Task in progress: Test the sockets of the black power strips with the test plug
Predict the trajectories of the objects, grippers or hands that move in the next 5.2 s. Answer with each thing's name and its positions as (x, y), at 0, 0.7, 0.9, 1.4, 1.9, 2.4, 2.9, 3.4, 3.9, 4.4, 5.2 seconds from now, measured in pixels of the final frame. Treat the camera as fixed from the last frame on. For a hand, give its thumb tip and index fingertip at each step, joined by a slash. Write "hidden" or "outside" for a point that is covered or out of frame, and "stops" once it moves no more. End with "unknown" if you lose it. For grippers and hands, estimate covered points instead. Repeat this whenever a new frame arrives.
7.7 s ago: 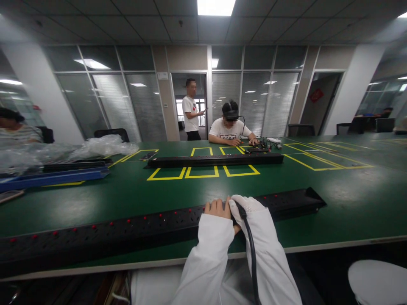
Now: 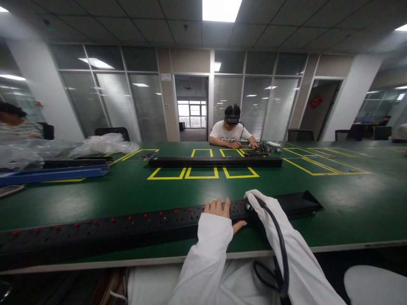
black test plug with cable: (247, 202) (253, 201) (251, 208) stops
left hand: (242, 221)/(228, 199) (255, 219)/(238, 198) (250, 222)/(237, 199) stops

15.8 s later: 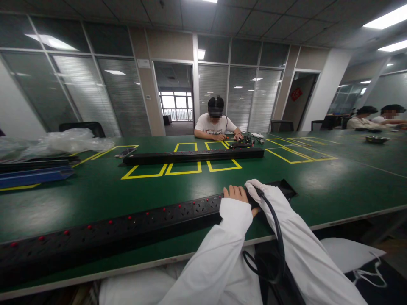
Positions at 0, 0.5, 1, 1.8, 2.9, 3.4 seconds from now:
left hand: (258, 208)/(240, 188) (250, 203)/(237, 187) (248, 200)/(238, 191) (247, 205)/(239, 189) (250, 208)/(239, 189) (251, 209)/(239, 188)

